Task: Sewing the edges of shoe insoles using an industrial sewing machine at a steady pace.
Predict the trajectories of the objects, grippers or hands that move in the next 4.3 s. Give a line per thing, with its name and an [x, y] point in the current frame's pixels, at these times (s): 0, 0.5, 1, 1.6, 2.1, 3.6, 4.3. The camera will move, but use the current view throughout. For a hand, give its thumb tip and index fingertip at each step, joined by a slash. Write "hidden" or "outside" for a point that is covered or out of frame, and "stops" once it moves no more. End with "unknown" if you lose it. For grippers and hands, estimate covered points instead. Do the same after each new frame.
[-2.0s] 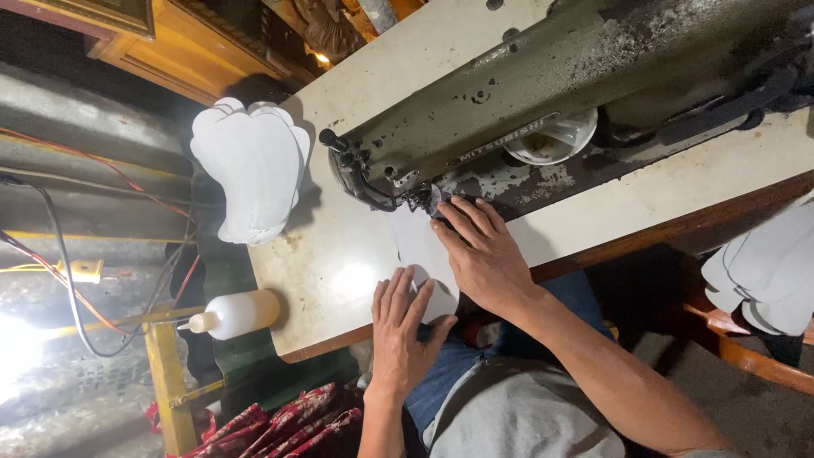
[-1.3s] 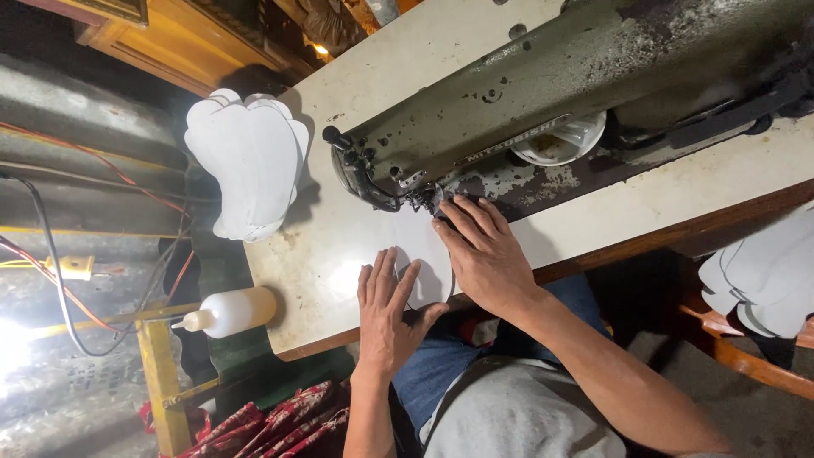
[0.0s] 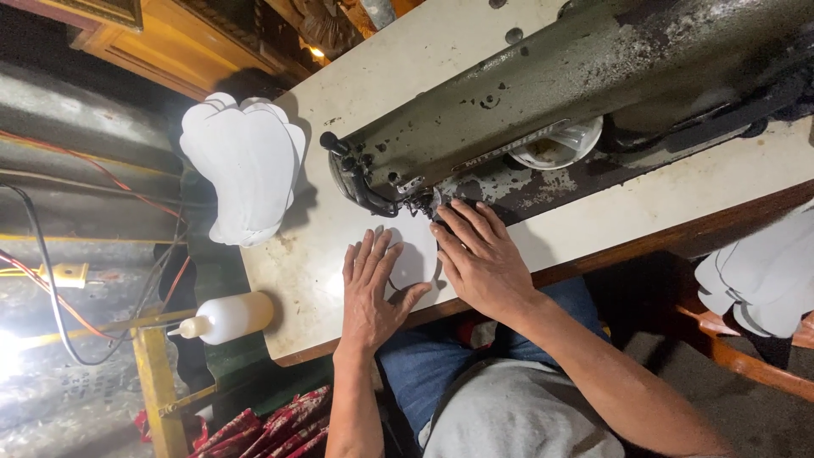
white shoe insole: [406, 225] [404, 222] [401, 217] [397, 212] [392, 206] [350, 193] [352, 215]
left hand: [436, 287]/[403, 243] [429, 276]/[399, 233] [430, 268]/[398, 228] [425, 258]/[397, 219] [410, 248]/[397, 215] [410, 229]/[389, 201] [411, 246]/[386, 218]
right hand: [436, 248]/[430, 228] [432, 252]/[428, 229] [427, 256]/[428, 229] [426, 256]/[425, 230] [427, 254]/[425, 229] [417, 260]/[422, 222] [417, 260]/[422, 223]

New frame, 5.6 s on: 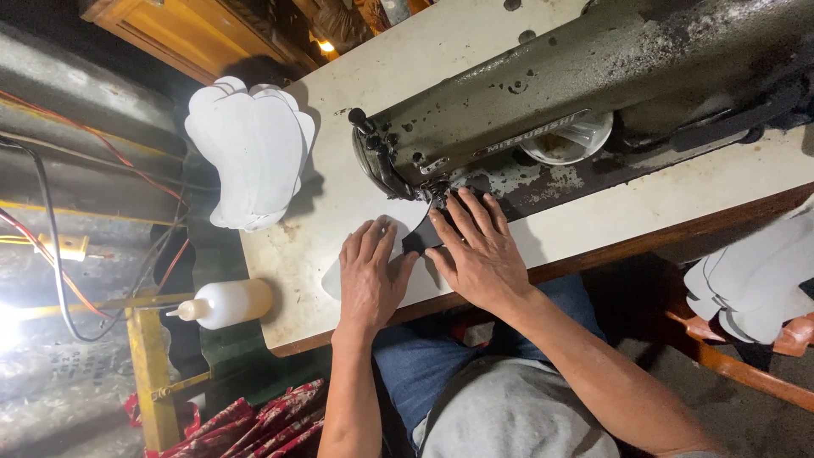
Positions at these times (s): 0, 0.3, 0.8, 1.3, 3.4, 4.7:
white shoe insole: [375, 244] [386, 253] [420, 260] [427, 254] [420, 219] [386, 192]
left hand: [416, 255]/[397, 227] [423, 268]/[409, 240] [438, 287]/[437, 266] [461, 294]/[452, 267] [445, 247]/[414, 212] [436, 238]/[399, 206]
right hand: [426, 250]/[431, 215] [432, 246]/[430, 219] [439, 241]/[436, 220] [443, 242]/[440, 220] [691, 337]/[736, 290] [709, 271]/[761, 294]

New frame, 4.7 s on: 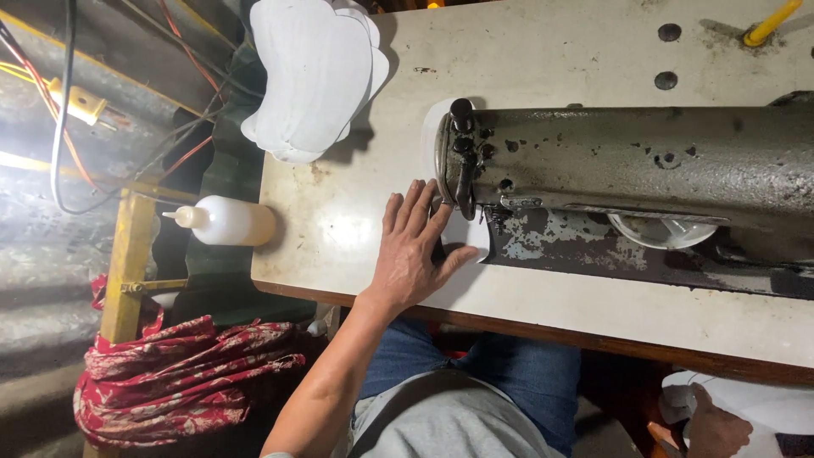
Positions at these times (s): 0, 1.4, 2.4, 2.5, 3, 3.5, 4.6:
white shoe insole: [445, 182] [462, 149] [456, 138] [455, 137] [450, 128] [449, 123] [418, 159]
white shoe insole: [744, 405] [561, 347] [465, 312] [465, 308] [456, 304] [450, 294] [470, 284]
left hand: [474, 252]/[452, 203] [457, 221]/[460, 186] [462, 233]/[456, 175] [458, 229]/[456, 175] [454, 221]/[454, 173] [457, 205]/[455, 166] [421, 226]/[382, 193]
right hand: [700, 378]/[738, 422] [554, 413]/[584, 389] [480, 410]/[489, 362] [479, 398]/[491, 356] [471, 338]/[467, 298] [473, 299]/[458, 279] [490, 316]/[482, 282]

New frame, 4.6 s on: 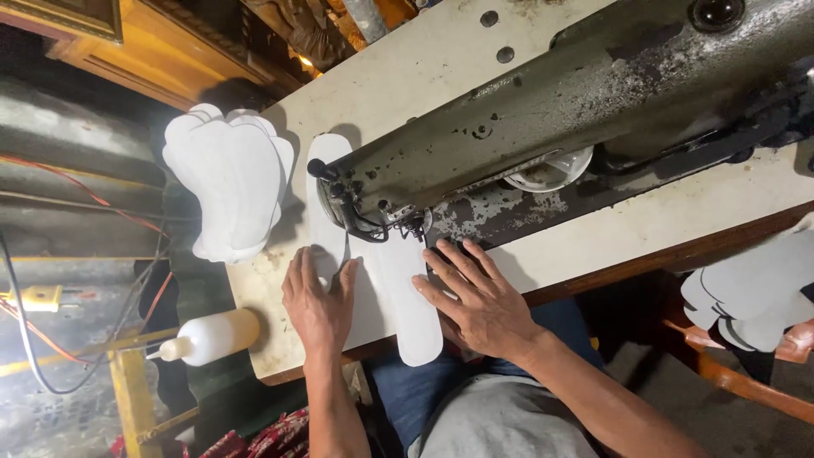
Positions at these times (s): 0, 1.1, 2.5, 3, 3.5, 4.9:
white shoe insole: [324, 207] [239, 214] stops
white shoe insole: [410, 288] [403, 272] [406, 255] [403, 249] [397, 245] [403, 233]
left hand: [355, 259]/[312, 248] [298, 273]/[261, 257] [439, 295]/[394, 246] [432, 288]/[391, 242] [422, 283]/[387, 235] [414, 279]/[382, 231]
right hand: [440, 307]/[417, 282] [446, 311]/[410, 278] [428, 269]/[421, 249] [422, 276]/[422, 250] [420, 279]/[421, 253] [424, 285]/[424, 254]

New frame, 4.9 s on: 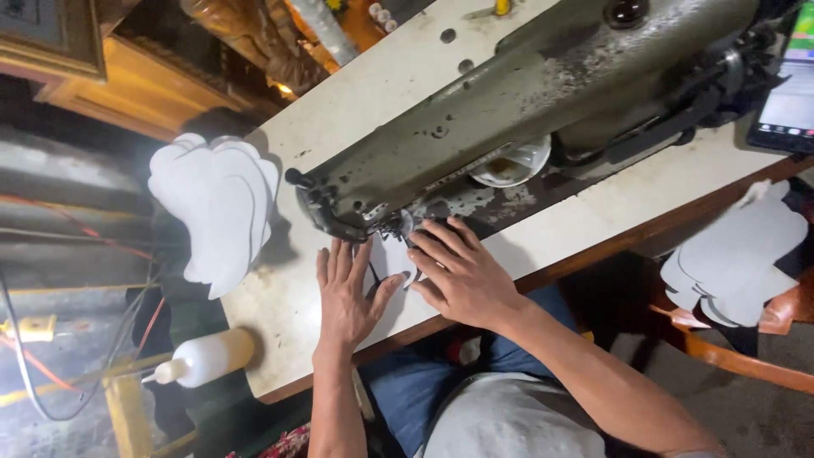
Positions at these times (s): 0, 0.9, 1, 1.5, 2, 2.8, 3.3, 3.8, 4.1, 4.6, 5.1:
white shoe insole: [387, 237] [372, 218] [373, 217] [369, 211] [365, 204] [352, 199] [329, 222] [327, 241] [324, 256] [336, 283] [359, 288]
left hand: [402, 281]/[368, 238] [396, 269]/[367, 227] [397, 268]/[368, 227] [395, 263]/[368, 222] [391, 257]/[365, 221] [387, 250]/[365, 221] [389, 267]/[370, 238] [394, 272]/[374, 242] [397, 277]/[371, 247] [402, 281]/[377, 258] [391, 323]/[360, 289]

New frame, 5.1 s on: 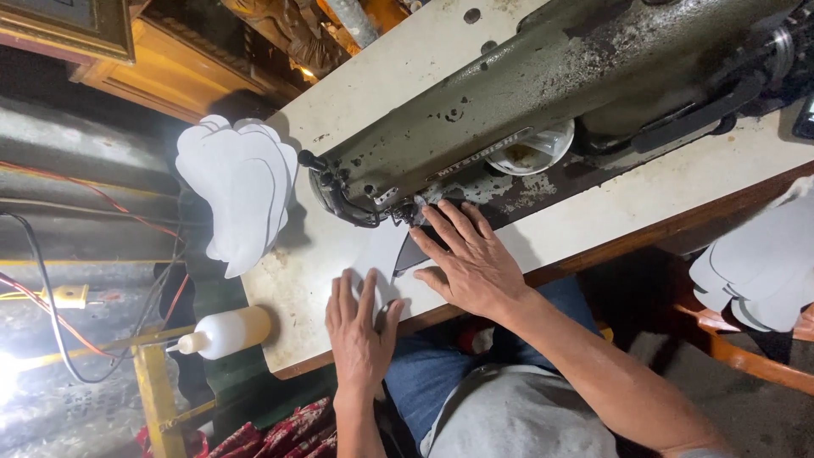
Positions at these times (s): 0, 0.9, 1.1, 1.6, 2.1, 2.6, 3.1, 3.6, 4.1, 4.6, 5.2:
white shoe insole: [371, 271] [398, 276] [405, 274] [408, 269] [410, 262] [409, 256] [404, 248] [400, 242] [398, 236] [393, 231] [388, 226]
left hand: [401, 307]/[372, 272] [410, 349]/[398, 328] [411, 347]/[409, 329] [428, 342]/[417, 323] [429, 329]/[409, 300] [429, 321]/[407, 290] [423, 314]/[401, 283] [419, 306]/[397, 275] [419, 297]/[393, 267] [412, 289]/[389, 259] [405, 276]/[387, 241]
right hand: [417, 276]/[411, 227] [421, 261]/[412, 233] [422, 259]/[413, 232] [425, 257]/[416, 232] [427, 257]/[419, 231] [425, 259]/[419, 231] [424, 264]/[420, 231] [423, 264]/[420, 230] [419, 263]/[417, 233] [420, 268]/[417, 235] [420, 270]/[414, 237]

